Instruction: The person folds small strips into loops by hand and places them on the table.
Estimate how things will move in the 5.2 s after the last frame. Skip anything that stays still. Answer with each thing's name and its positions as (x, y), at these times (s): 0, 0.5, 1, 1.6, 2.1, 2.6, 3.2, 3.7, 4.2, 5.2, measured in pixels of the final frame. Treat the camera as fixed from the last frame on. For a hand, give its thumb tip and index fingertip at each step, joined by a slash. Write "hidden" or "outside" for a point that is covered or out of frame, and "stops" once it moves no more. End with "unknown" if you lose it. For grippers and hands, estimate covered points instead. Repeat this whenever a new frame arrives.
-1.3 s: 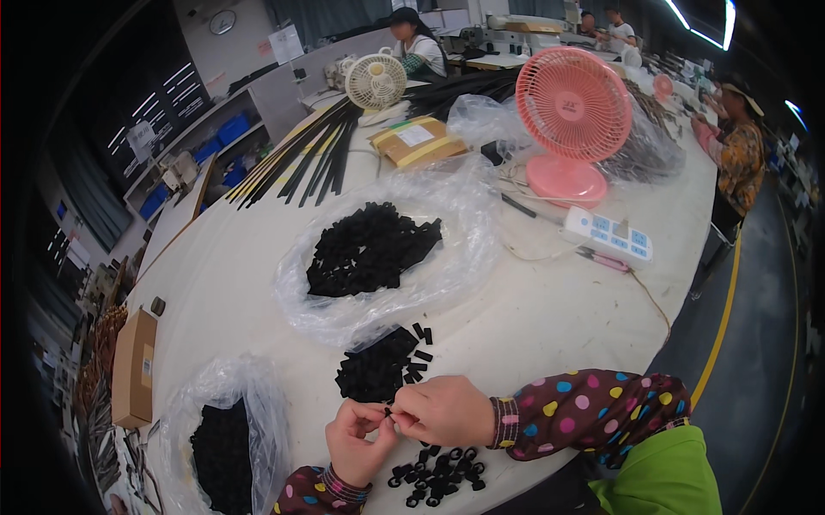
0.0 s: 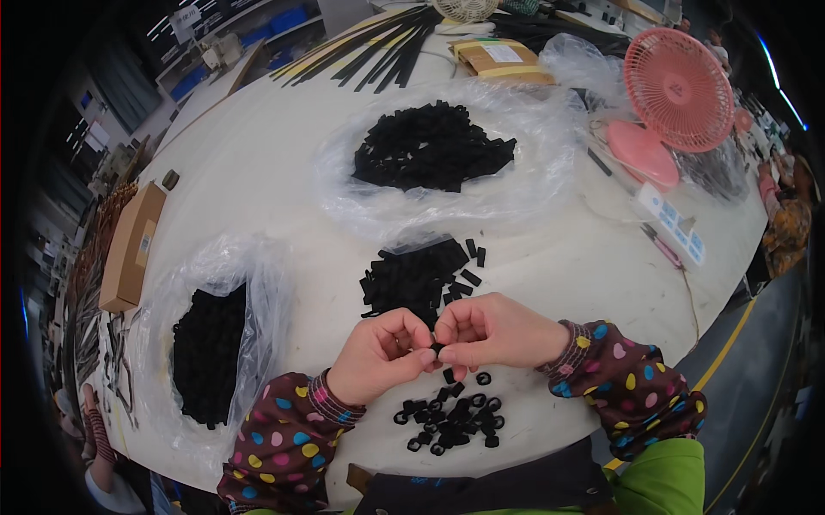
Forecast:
small black strip loop: (436, 348) (429, 336) (440, 329) (432, 325) (433, 350) (434, 373) stops
small black strip loop: hidden hidden hidden hidden (450, 323) (427, 322) (421, 344) (418, 345) (423, 348) hidden
left hand: (429, 358)/(422, 348) (424, 345)/(414, 332) (432, 330)/(434, 323) (431, 332)/(437, 317) (448, 377)/(442, 357) (422, 336)/(421, 327) (409, 343)/(412, 339) (413, 352)/(411, 346) (406, 331)/(414, 332) (421, 351)/(418, 342)
right hand: (442, 355)/(445, 353) (441, 342)/(436, 332) (455, 323)/(454, 322) (443, 329)/(445, 326) (452, 327)/(465, 314) (436, 334)/(440, 329) (430, 342)/(431, 343) (431, 356)/(431, 350) (435, 355)/(437, 353) (440, 347)/(436, 333)

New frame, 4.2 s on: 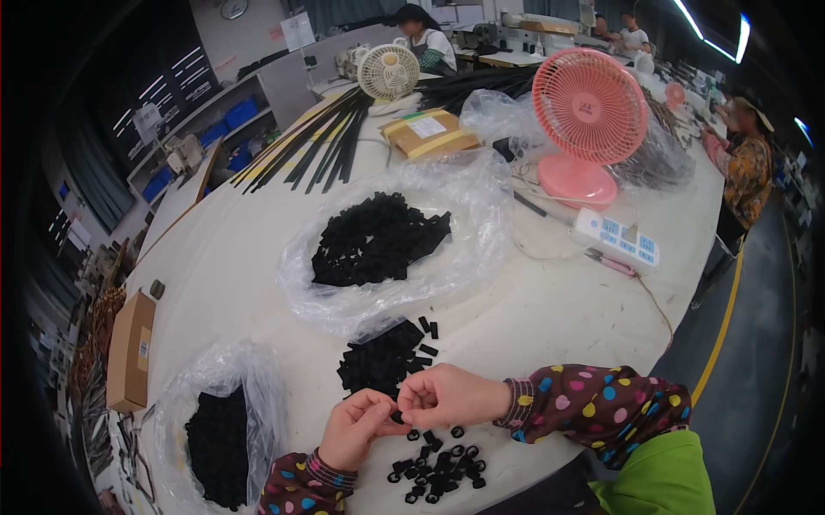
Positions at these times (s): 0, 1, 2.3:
left hand: (380, 404)/(388, 404) (398, 419)/(392, 412) (396, 407)/(393, 396)
right hand: (408, 420)/(410, 418) (409, 412)/(405, 402) (405, 410)/(409, 401)

